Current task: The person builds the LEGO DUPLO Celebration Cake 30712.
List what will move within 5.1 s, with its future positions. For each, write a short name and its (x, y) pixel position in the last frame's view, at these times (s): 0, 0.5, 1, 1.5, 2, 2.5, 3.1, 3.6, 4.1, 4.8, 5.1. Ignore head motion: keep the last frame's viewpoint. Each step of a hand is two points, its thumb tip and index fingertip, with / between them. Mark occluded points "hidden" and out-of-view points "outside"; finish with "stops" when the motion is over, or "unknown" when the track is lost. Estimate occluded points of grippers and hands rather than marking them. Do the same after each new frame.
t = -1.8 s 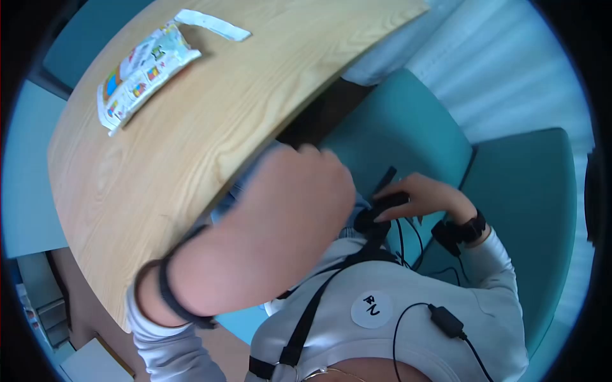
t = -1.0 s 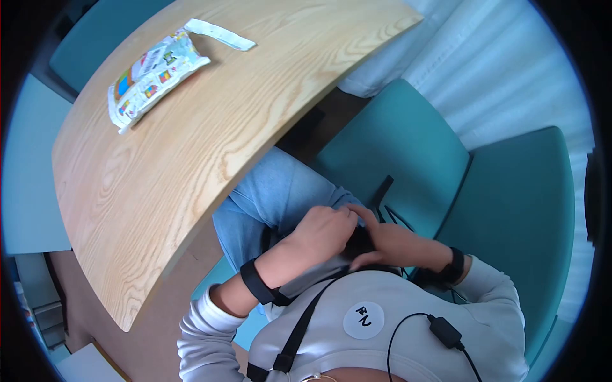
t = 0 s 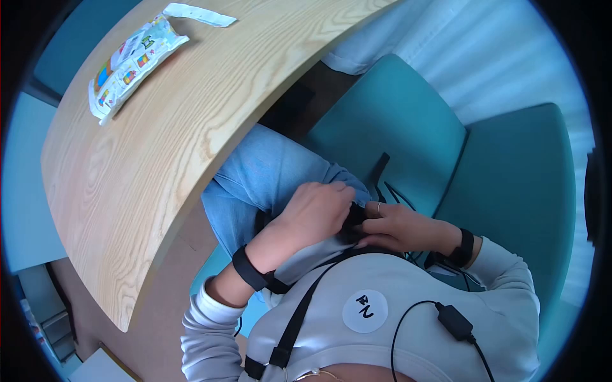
left hand: (347, 203)/(341, 200) (351, 211)/(350, 205) (107, 34)/(88, 62) (92, 48)/(93, 61) (88, 60)/(90, 70) (97, 66)/(97, 76) (105, 64)/(103, 73) (106, 66)/(104, 75) (107, 64)/(106, 73) stops
right hand: (365, 247)/(367, 232) (359, 226)/(367, 202) (119, 30)/(136, 6) (114, 35)/(115, 33) (111, 41)/(116, 41) (117, 46)/(125, 42) (126, 49)/(134, 42) (126, 47)/(134, 40) (127, 44)/(135, 39) (131, 42)/(136, 39) (132, 42)/(138, 37)

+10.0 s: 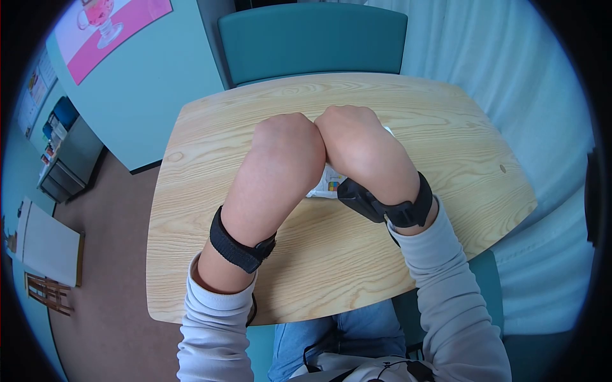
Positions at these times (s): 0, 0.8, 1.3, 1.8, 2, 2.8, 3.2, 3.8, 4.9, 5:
white printed DUPLO bag: (328, 175) (328, 175) (328, 175) (328, 175) (343, 163) (373, 155) (382, 160) (288, 132) (248, 168) (248, 168)
paper instruction leaflet: hidden hidden hidden hidden hidden (377, 159) (381, 165) (370, 149) (381, 137) (377, 120)
left hand: (300, 151)/(298, 156) (303, 151)/(296, 156) (304, 149)/(297, 153) (288, 132)/(251, 146) (304, 149)/(266, 161) (322, 102)/(299, 113) (315, 99)/(298, 107) (215, 90)/(216, 101) (268, 116)/(253, 113) (292, 116)/(275, 111)
right hand: (330, 143)/(332, 144) (330, 141)/(332, 143) (329, 142)/(331, 140) (365, 117)/(374, 118) (380, 119)/(391, 121) (381, 123)/(400, 133) (394, 127)/(410, 138) (389, 133)/(403, 138) (389, 120)/(392, 126) (387, 108)/(389, 113)

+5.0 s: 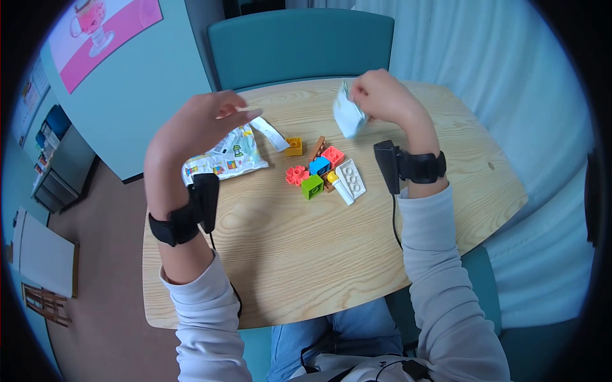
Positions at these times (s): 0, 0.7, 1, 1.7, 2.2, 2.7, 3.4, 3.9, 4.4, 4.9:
paper instruction leaflet: (349, 112) (291, 50) (296, 52) (353, 62) (315, 75) (305, 67) (322, 47) (413, 179) (408, 197) (402, 197)
left hand: (252, 108)/(239, 106) (274, 25)/(280, 38) (266, 26)/(274, 40) (321, 48)/(296, 44) (271, 23)/(297, 31) (259, 13)/(286, 16) (233, 10)/(272, 9) (374, 150)/(356, 165) (321, 128)/(307, 132) (301, 164)/(306, 148)
right hand: (358, 97)/(361, 103) (347, 48)/(318, 49) (342, 68)/outside (406, 1)/(384, 18) (334, 17)/(329, 10) (310, 40)/(331, 48) (403, 5)/(383, 14) (447, 144)/(451, 152) (411, 240)/(406, 218) (384, 151)/(378, 146)

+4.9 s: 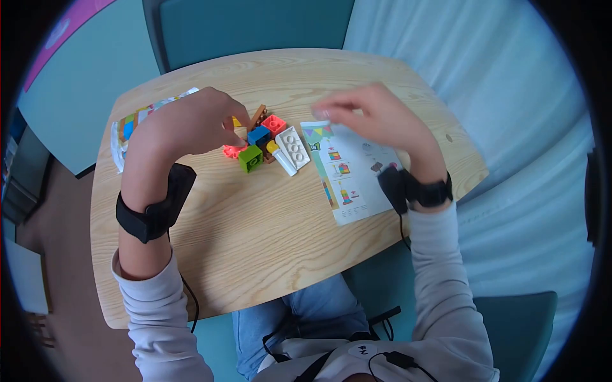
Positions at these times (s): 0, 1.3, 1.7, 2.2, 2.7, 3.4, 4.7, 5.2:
blue square brick: (259, 137) (259, 137) (259, 137) (259, 137) (259, 137) (259, 137) (241, 106) (264, 83)
coral square brick: (274, 125) (274, 125) (274, 125) (274, 125) (274, 125) (274, 125) (269, 120) (299, 79)
brown rectangular plate: (257, 117) (254, 111) (237, 105) (282, 204) stops
left hand: (235, 136)/(242, 119) (257, 110)/(247, 104) (233, 91)/(235, 90) (269, 183)/(272, 177) (225, 115)/(236, 100) (238, 120)/(242, 101) (238, 110)/(236, 96) (252, 79)/(250, 77)
right hand: (328, 118)/(321, 113) (319, 68)/(314, 82) (319, 71)/(315, 84) (314, 79)/(310, 90) (311, 87)/(310, 93) (301, 101)/(304, 104) (277, 125)/(264, 115) (303, 87)/(290, 70)

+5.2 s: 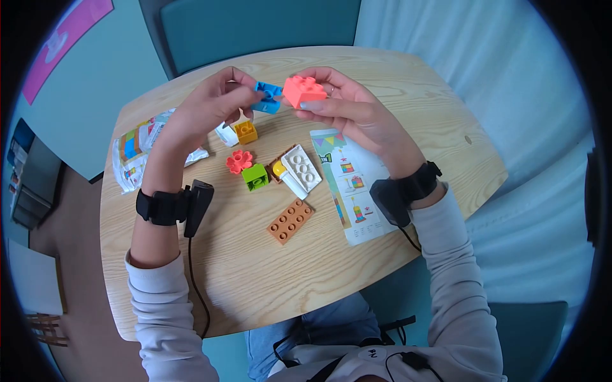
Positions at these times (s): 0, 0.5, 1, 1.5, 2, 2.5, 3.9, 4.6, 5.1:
blue square brick: (267, 97) (276, 203) (276, 203) (260, 201) (291, 203) (281, 141) (262, 115) (275, 155) (287, 224)
coral square brick: (304, 93) (299, 102) (301, 111) (305, 118) (306, 118) (306, 111) (332, 113) (331, 121) (314, 207)
left hand: (254, 93)/(253, 89) (263, 99)/(262, 100) (255, 215)/(243, 184) (251, 210)/(255, 176) (276, 211)/(295, 186) (283, 136)/(282, 129) (257, 74)/(283, 115) (300, 176)/(275, 155) (303, 243)/(273, 215)
right hand: (309, 102)/(295, 82) (304, 108)/(296, 89) (307, 117)/(298, 94) (319, 136)/(298, 96) (322, 132)/(298, 98) (322, 119)/(300, 95) (333, 75)/(315, 97) (329, 93)/(322, 109) (318, 225)/(311, 192)

